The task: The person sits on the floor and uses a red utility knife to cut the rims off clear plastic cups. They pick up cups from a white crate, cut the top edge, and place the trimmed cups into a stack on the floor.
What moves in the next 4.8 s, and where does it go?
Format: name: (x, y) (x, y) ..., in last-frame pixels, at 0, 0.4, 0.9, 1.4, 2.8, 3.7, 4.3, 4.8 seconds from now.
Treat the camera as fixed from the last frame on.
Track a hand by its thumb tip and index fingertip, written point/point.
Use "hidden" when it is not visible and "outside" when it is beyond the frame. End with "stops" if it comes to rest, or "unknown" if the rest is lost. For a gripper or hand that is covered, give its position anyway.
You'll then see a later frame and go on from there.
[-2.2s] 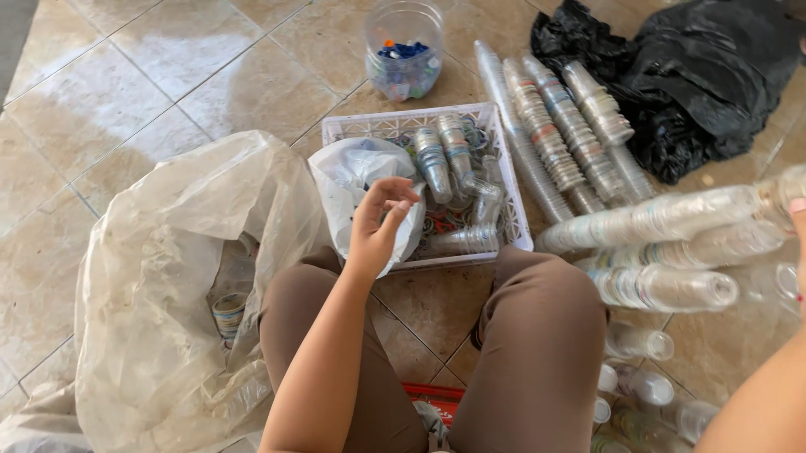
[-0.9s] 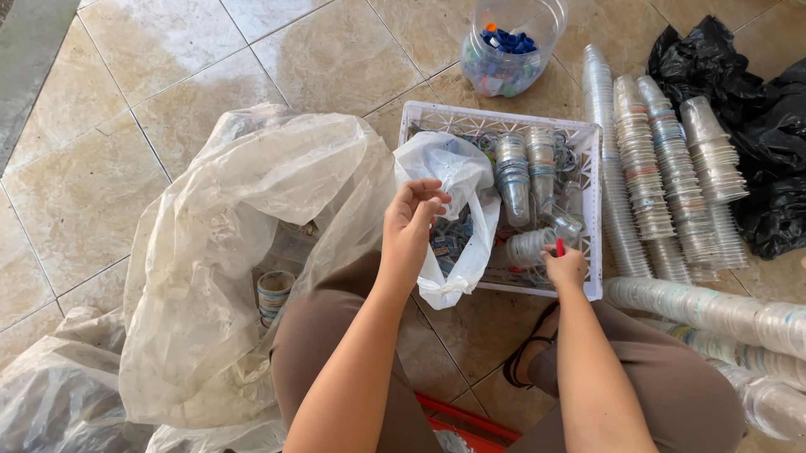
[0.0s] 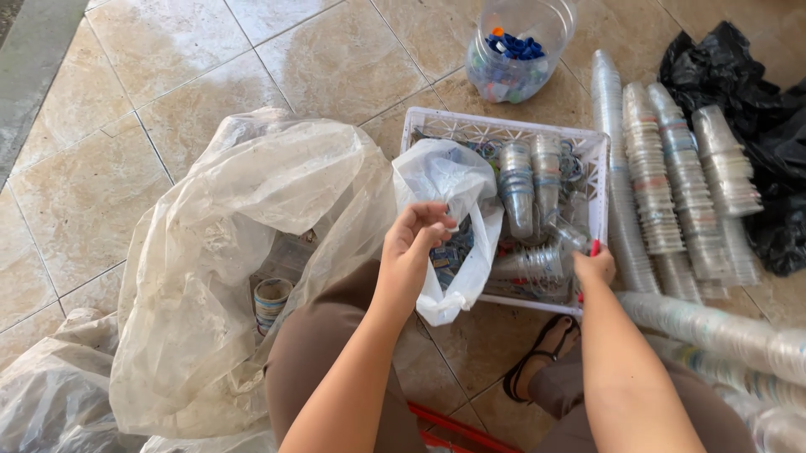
red utility knife: (594, 250) (577, 243) (690, 276) (606, 332) (590, 328) (563, 323) stops
clear plastic cup with blue rim: (570, 235) (565, 234) (640, 213) (558, 309) (510, 325) (496, 329) (497, 330) (512, 325)
left hand: (438, 227)/(445, 210) (413, 218)/(419, 200) (548, 289)/(548, 249) (573, 354)/(557, 265) (521, 358)/(523, 306) (507, 376)/(503, 298) (508, 373)/(506, 301) (525, 375)/(528, 302)
right hand: (573, 254)/(593, 246) (568, 258)/(580, 250) (641, 261)/(648, 234) (580, 306)/(578, 286) (581, 326)/(572, 323) (551, 322)/(551, 316) (552, 325)/(556, 333) (528, 322)/(541, 319)

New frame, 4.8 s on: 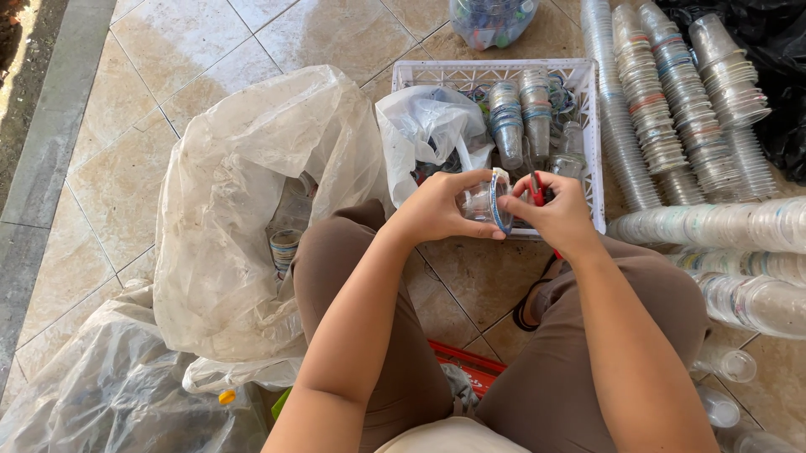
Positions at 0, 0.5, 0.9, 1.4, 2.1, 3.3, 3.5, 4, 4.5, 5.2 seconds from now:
red utility knife: (540, 199) (556, 209) (540, 199) (488, 222) (538, 209) (522, 174) (520, 174) (522, 207) (530, 210) (531, 211)
clear plastic cup with blue rim: (485, 201) (470, 181) (430, 138) (462, 170) (506, 171) (479, 172) (478, 172) (487, 179) (496, 182) (496, 178)
left hand: (498, 238)/(497, 179) (493, 214)/(479, 154) (462, 162)/(428, 120) (477, 201)/(457, 149) (507, 198)/(504, 168) (468, 147)/(475, 164) (466, 147)/(476, 166) (479, 150)/(482, 168) stops
right hand: (503, 204)/(515, 200) (521, 194)/(521, 194) (507, 175)/(508, 172) (475, 172)/(475, 183) (558, 153)/(526, 187) (509, 169)/(515, 169) (508, 170)/(513, 171) (518, 165)/(510, 183) (526, 165)/(519, 184) (527, 165)/(519, 184)

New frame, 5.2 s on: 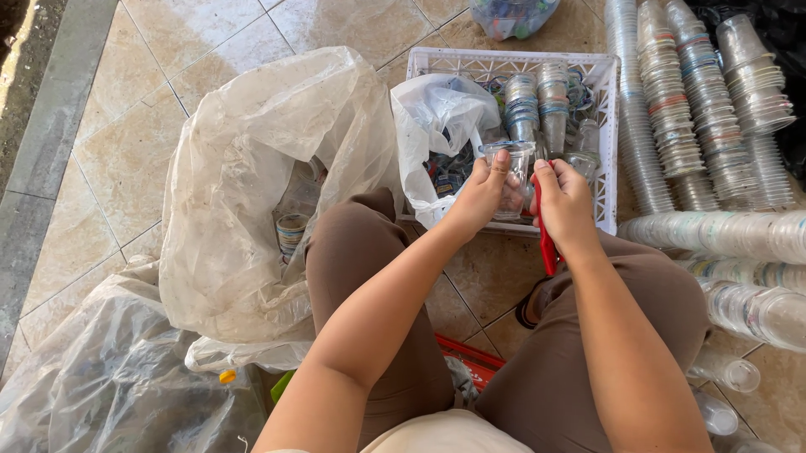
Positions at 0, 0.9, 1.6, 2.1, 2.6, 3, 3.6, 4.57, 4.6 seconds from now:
clear plastic cup with blue rim: (509, 176) (507, 173) (498, 169) (498, 168) (502, 171) (496, 167) (493, 169) (485, 165) (485, 165)
left hand: (499, 150)/(499, 163) (503, 148)/(494, 159) (500, 143)/(487, 151) (505, 143)/(488, 148) (515, 150)/(488, 150) (509, 147)/(484, 148) (508, 146)/(481, 150) (494, 138)/(469, 141) (493, 138)/(468, 140)

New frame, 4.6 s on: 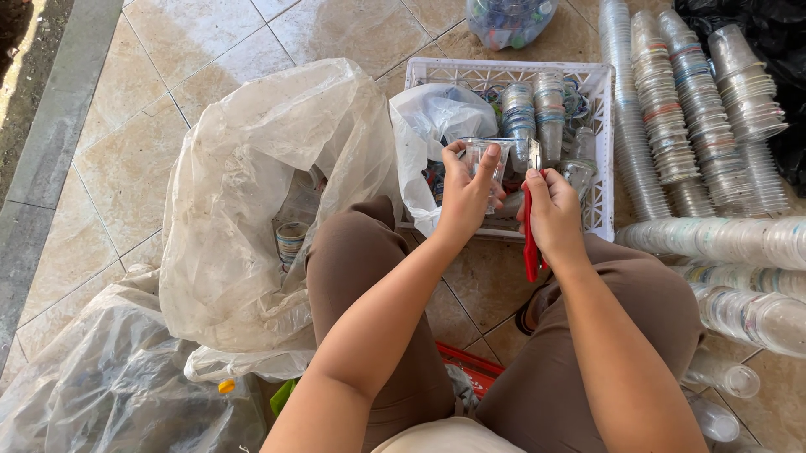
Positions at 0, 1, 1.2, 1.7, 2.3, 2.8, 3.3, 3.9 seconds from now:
red utility knife: (531, 214) (525, 214) (528, 215) (527, 216) (527, 218) (532, 227) (528, 229) (527, 232)
clear plastic cup with blue rim: (484, 171) (498, 178) (493, 175) (500, 175) (498, 176) (500, 182) stops
left hand: (491, 144)/(467, 147) (498, 157)/(478, 156) (495, 154)/(473, 155) (507, 158)/(478, 151) (508, 162)/(477, 154) (507, 167)/(483, 162) stops

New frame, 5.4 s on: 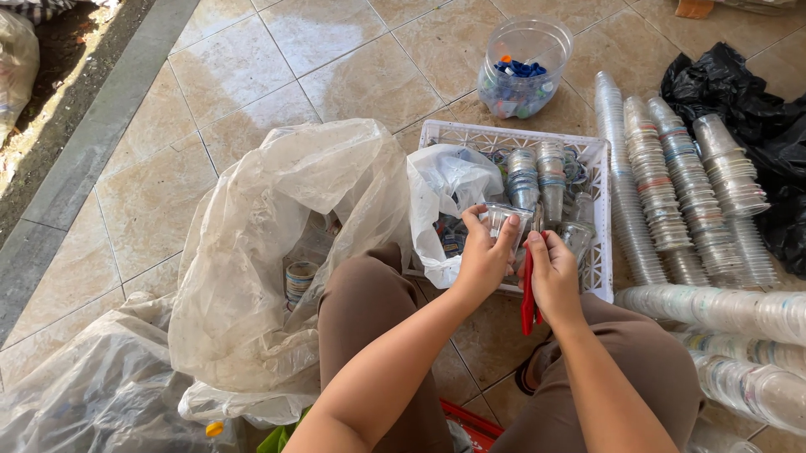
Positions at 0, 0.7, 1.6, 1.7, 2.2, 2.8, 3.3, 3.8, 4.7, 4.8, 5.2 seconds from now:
clear plastic cup with blue rim: (505, 230) (506, 230) (506, 231) (503, 227) (503, 229) (504, 226) (508, 227) (490, 218) (511, 226) stops
left hand: (513, 216)/(489, 210) (517, 216)/(489, 208) (515, 216)/(489, 210) (515, 213)/(488, 208) (519, 218)/(485, 206) (512, 218)/(486, 206) (522, 219)/(491, 208) (495, 206)/(470, 191) (527, 226)/(489, 198) (526, 224)/(489, 197) (521, 222)/(485, 193)

